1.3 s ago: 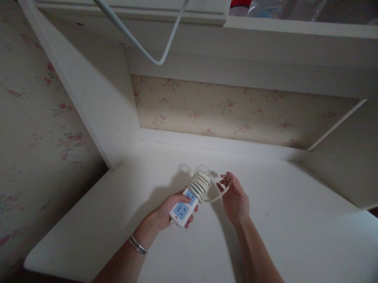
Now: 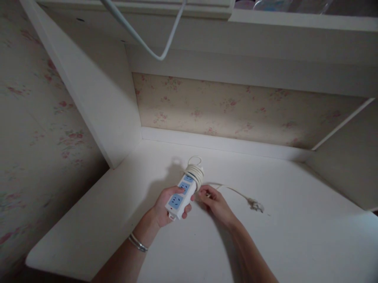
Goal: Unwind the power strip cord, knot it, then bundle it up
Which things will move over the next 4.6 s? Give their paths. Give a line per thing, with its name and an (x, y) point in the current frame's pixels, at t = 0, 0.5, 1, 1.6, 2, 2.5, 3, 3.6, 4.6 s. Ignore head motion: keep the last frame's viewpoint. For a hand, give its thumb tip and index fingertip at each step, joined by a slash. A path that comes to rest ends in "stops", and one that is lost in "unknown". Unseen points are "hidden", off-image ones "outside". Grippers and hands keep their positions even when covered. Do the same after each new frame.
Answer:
white power strip with blue sockets and cord: (185, 191) (193, 202) (185, 192) (195, 216) (186, 194) (191, 199) (186, 195) (194, 215) (192, 214)
left hand: (184, 190)/(192, 191) (192, 206)/(200, 204) (182, 191)/(192, 194) (193, 220)/(202, 215) (184, 194)/(194, 198) (190, 201)/(197, 199) (183, 195)/(193, 198) (192, 219)/(199, 211) (188, 220)/(198, 213)
right hand: (200, 192)/(199, 190) (229, 178)/(230, 174) (201, 188)/(198, 194) (226, 181)/(225, 175) (208, 185)/(208, 188) (240, 176)/(236, 177) (213, 181)/(206, 183) (235, 178)/(232, 176) (226, 178)/(224, 177)

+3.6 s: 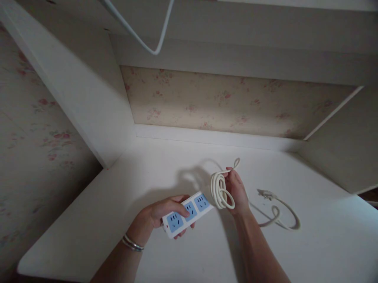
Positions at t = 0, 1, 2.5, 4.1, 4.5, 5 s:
white power strip with blue sockets and cord: (191, 211) (189, 209) (191, 212) (114, 186) (112, 190) (119, 188)
right hand: (231, 171)/(228, 170) (222, 172)/(220, 171) (225, 170)/(215, 167) (293, 215)/(299, 217) unknown

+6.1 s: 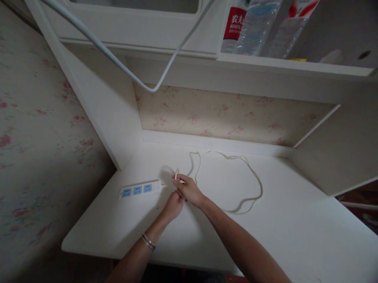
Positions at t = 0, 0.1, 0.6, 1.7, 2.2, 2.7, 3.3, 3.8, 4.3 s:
white power strip with blue sockets and cord: (140, 189) (139, 189) (139, 189) (137, 193) (132, 200) (120, 200) (123, 200) (119, 202) (110, 204)
left hand: (186, 194)/(188, 195) (183, 195)/(184, 198) (181, 191)/(184, 189) (180, 191)/(180, 193) (178, 181)/(176, 190) (164, 170)/(163, 175) (204, 187)/(211, 177) (187, 171)/(186, 172) (172, 168)/(174, 167)
right hand: (173, 181)/(173, 182) (173, 181)/(171, 182) (193, 182)/(194, 182) (179, 188)/(184, 187) (230, 157)/(235, 165) (345, 181)/(340, 187) (257, 199)/(272, 208) (287, 216)/(300, 229) (268, 207)/(263, 202)

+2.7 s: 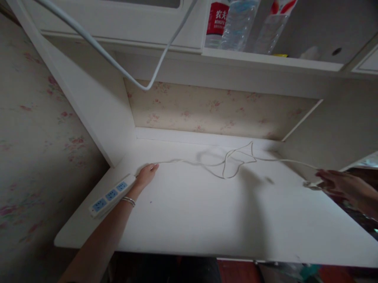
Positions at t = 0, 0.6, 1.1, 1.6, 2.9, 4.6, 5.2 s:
white power strip with blue sockets and cord: (113, 195) (117, 194) (113, 197) (104, 200) (105, 194) (131, 178) (146, 181)
left hand: (158, 166)/(157, 171) (197, 180)/(204, 171) (180, 166)/(180, 167) (166, 164)/(169, 163) (161, 146)/(159, 149) (177, 168)/(176, 170) (198, 209)/(200, 194)
right hand: (322, 169)/(319, 175) (244, 188)/(258, 196) (272, 204)/(284, 214) (257, 197)/(252, 193) (289, 185)/(287, 186) (293, 198)/(288, 191) (189, 177)/(182, 177)

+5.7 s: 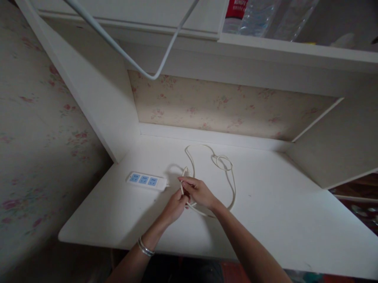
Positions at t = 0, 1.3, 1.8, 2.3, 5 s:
white power strip with blue sockets and cord: (146, 181) (144, 180) (135, 176) (119, 178) (120, 179)
left hand: (187, 196)/(191, 196) (184, 189)/(191, 189) (188, 188)/(179, 200) (175, 177)/(170, 185) (203, 165)/(205, 167)
right hand: (185, 183)/(179, 180) (190, 184)/(186, 185) (231, 178)/(238, 187) unknown

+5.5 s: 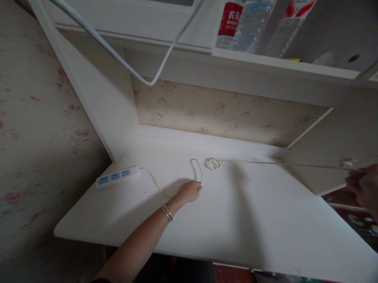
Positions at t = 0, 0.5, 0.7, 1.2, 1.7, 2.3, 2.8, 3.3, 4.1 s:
white power strip with blue sockets and cord: (118, 177) (119, 177) (118, 177) (118, 177) (137, 182) (137, 182) (139, 182) (142, 183) (127, 182)
left hand: (201, 187)/(201, 190) (208, 191)/(209, 191) (200, 197)/(202, 190) (169, 191)/(169, 193) (184, 193)/(185, 188) (168, 180)/(171, 172) (175, 185)/(178, 180) (178, 184)/(178, 185) (168, 173)/(167, 175)

